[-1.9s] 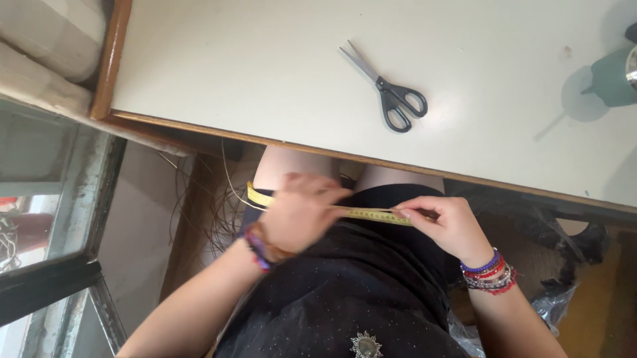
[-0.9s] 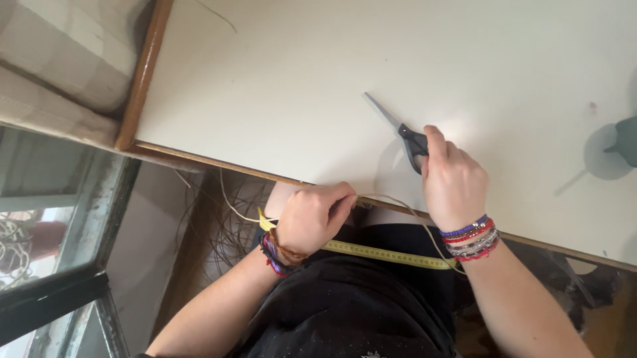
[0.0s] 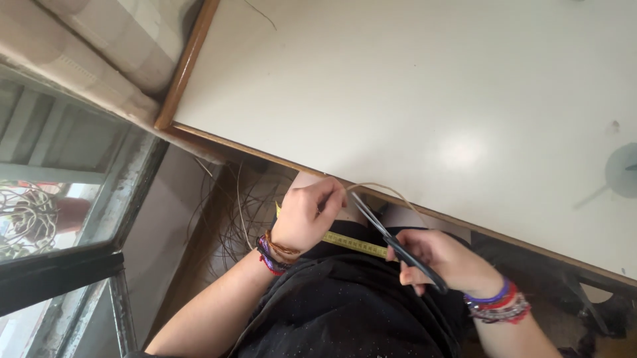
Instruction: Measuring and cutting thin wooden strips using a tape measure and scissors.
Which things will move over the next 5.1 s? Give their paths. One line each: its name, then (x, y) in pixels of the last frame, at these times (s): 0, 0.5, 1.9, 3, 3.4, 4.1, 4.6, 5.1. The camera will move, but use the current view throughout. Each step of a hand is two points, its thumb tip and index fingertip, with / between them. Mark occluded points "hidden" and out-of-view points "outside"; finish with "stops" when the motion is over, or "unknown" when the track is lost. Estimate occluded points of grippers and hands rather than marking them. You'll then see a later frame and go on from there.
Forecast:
black-handled scissors: (392, 242) (377, 235) (414, 155) stops
bunch of thin wooden strips: (348, 189) (366, 215) (372, 198) (383, 220) (372, 212) (397, 243) (404, 293) (381, 244)
left hand: (338, 194)/(343, 206) (361, 219)/(356, 236) (372, 203)/(371, 225) (382, 210)/(385, 203) (303, 166)/(307, 170) (349, 233)/(356, 233) (398, 311)/(394, 266) (306, 245)/(300, 241)
right hand: (396, 276)/(389, 259) (365, 261)/(363, 253) (411, 189)/(410, 173) (387, 236)/(366, 242) (450, 258)/(438, 273) (460, 267)/(452, 282) (419, 284)/(424, 301) (477, 270)/(470, 286)

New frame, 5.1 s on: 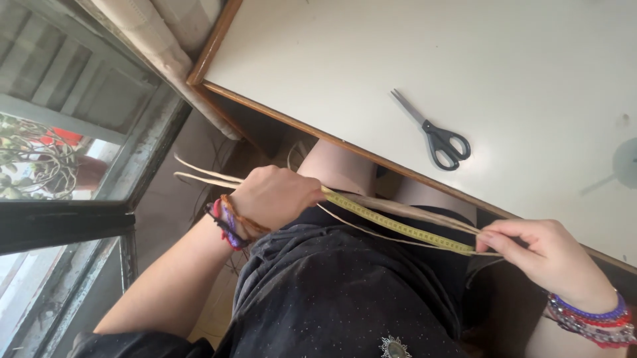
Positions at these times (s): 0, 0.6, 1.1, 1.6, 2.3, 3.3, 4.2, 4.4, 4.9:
bunch of thin wooden strips: (393, 208) (398, 216) (404, 205) (411, 225) (405, 215) (417, 225) (393, 204) (410, 223) (408, 223)
left hand: (322, 202)/(315, 201) (318, 206)/(316, 216) (338, 198)/(343, 198) (395, 226)/(384, 227) (356, 208)/(359, 207) (421, 241)/(405, 229) (348, 195)/(331, 199) (407, 223)/(393, 226) (406, 225)/(396, 224)
right hand: (485, 237)/(477, 254) (485, 241)/(474, 255) (476, 230)/(464, 239) (440, 230)/(433, 236) (457, 229)/(447, 233) (423, 230)/(421, 237) (453, 222)/(444, 231) (417, 226)/(412, 231) (412, 226)/(410, 230)

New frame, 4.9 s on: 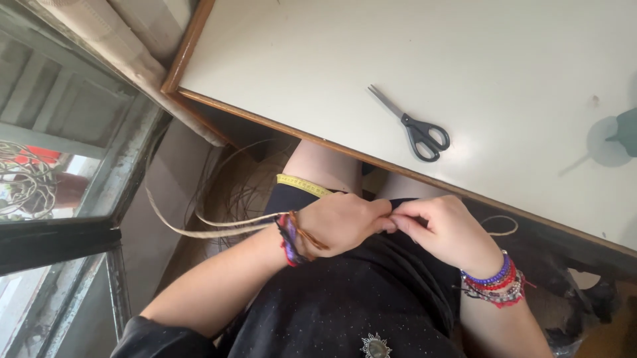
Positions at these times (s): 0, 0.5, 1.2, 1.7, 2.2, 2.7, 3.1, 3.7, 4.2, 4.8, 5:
black-handled scissors: (410, 123) (410, 123) (410, 123) (404, 128) (370, 175) (362, 136) (384, 162) (403, 134) stops
bunch of thin wooden strips: (391, 218) (388, 219) (388, 207) (338, 181) (317, 144) (338, 143) (361, 155) (372, 171) (367, 134) (380, 156) (377, 167)
left hand: (388, 221)/(380, 220) (385, 217)/(370, 218) (382, 206)/(371, 215) (334, 180)/(321, 196) (313, 148)/(309, 162) (335, 144)/(332, 157) (354, 157)/(346, 182) (371, 176)/(376, 194) (368, 138)/(387, 142) (389, 157)/(396, 158) (376, 150)/(387, 153)
right hand: (396, 221)/(394, 225) (391, 220)/(389, 226) (401, 200)/(399, 208) (428, 147)/(422, 123) (384, 213)/(373, 189) (355, 174)/(349, 174) (373, 194)/(371, 198) (417, 153)/(413, 136) (389, 163)/(374, 164) (382, 169)/(376, 190) (385, 179)/(381, 202)

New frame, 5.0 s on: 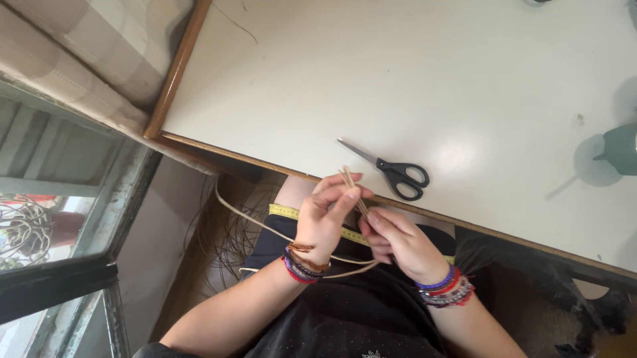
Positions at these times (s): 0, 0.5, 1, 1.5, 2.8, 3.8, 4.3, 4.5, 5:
bunch of thin wooden strips: (359, 203) (373, 242) (367, 227) (376, 228) (367, 229) (382, 249) (380, 251) (376, 232) (375, 237)
left hand: (356, 187)/(367, 190) (366, 228)/(358, 202) (305, 217)/(296, 219) (333, 229)/(339, 226) (307, 229)/(322, 226) (379, 252)/(361, 247) (347, 267)/(348, 250) (347, 238)/(351, 235) (365, 243)/(352, 234)
right hand: (369, 214)/(366, 237) (388, 239)/(399, 257) (445, 246)/(455, 264) (432, 241)/(437, 257) (423, 239)/(427, 254) (389, 250)/(399, 261) (409, 248)/(409, 256) (406, 240)/(410, 250) (390, 239)/(397, 247)

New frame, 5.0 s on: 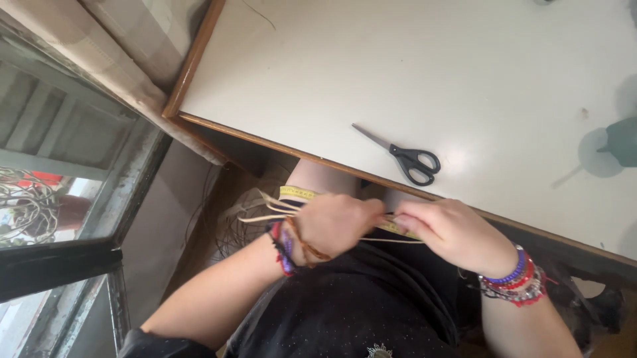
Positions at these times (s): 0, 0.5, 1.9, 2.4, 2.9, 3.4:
bunch of thin wooden strips: (389, 217) (394, 216) (378, 213) (374, 207) (370, 206) (366, 221)
left hand: (380, 221)/(366, 214) (388, 221)/(377, 220) (356, 216)/(344, 215) (336, 206)/(318, 207) (336, 209)/(328, 211) (334, 213)/(314, 218)
right hand: (404, 219)/(410, 228) (404, 215)/(397, 221) (413, 215)/(408, 220) (419, 214)/(412, 218) (407, 212)/(404, 218) (410, 220)/(413, 234)

